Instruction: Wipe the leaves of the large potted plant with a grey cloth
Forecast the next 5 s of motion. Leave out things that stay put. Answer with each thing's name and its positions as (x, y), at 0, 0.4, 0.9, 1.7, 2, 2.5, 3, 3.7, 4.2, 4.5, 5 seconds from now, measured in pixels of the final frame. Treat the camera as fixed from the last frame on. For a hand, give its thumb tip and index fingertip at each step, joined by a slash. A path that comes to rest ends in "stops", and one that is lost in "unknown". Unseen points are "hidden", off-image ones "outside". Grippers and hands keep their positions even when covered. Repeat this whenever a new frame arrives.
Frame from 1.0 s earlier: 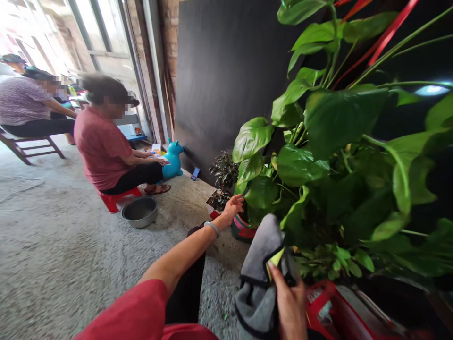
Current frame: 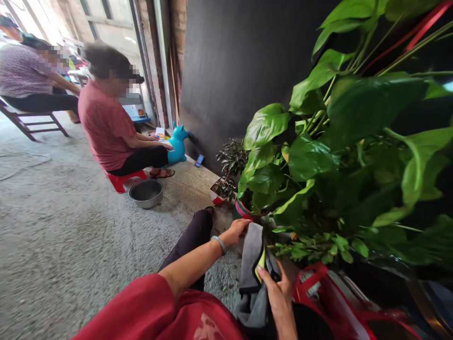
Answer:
grey and yellow cloth: (256, 274) (254, 259) (248, 247) (250, 190) (252, 191) (255, 185) (250, 241) (270, 232) (258, 245) (252, 216) (252, 201)
left hand: (251, 218)/(251, 223) (262, 241)/(261, 240) (245, 215)/(247, 223) (245, 177)/(244, 180) (244, 181)/(243, 180) (243, 181)/(244, 185) (256, 199)/(255, 197) (259, 205)/(256, 205) (254, 203)/(253, 198) unknown
right hand: (260, 264)/(264, 257) (256, 255)/(270, 249) (247, 242)/(258, 238) (245, 189)/(262, 187) (247, 186)/(264, 185) (250, 185)/(267, 182) (250, 233)/(262, 235) (266, 224)/(282, 227) (257, 239)/(269, 241) (250, 209)/(262, 209) (248, 196)/(262, 196)

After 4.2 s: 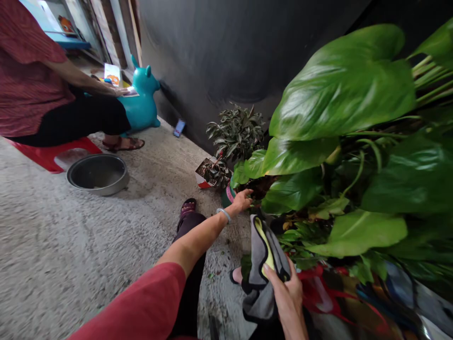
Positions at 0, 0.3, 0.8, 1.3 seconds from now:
grey and yellow cloth: (265, 266) (262, 234) (260, 210) (264, 199)
right hand: (266, 264)/(275, 256) (262, 229)/(274, 220) (259, 205)/(272, 199) (262, 199)/(277, 193)

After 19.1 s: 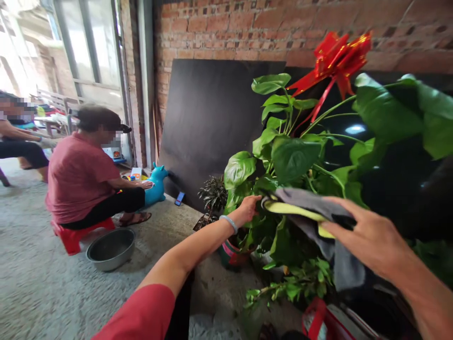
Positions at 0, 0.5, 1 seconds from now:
grey and yellow cloth: (320, 225) (288, 276) (368, 321)
left hand: (263, 196)/(262, 199) (260, 202)/(259, 204) (304, 222)/(305, 217)
right hand: (321, 217)/(320, 200) (294, 272)/(287, 249) (384, 316)/(372, 288)

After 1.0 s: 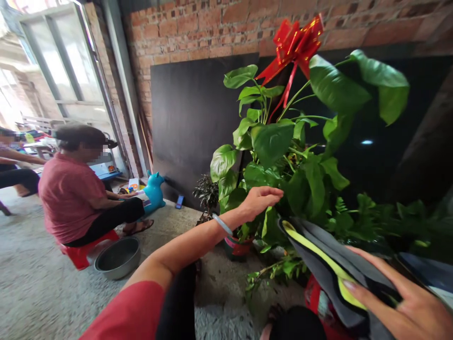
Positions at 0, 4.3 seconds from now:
left hand: (282, 201)/(283, 196) (272, 239)/(279, 225)

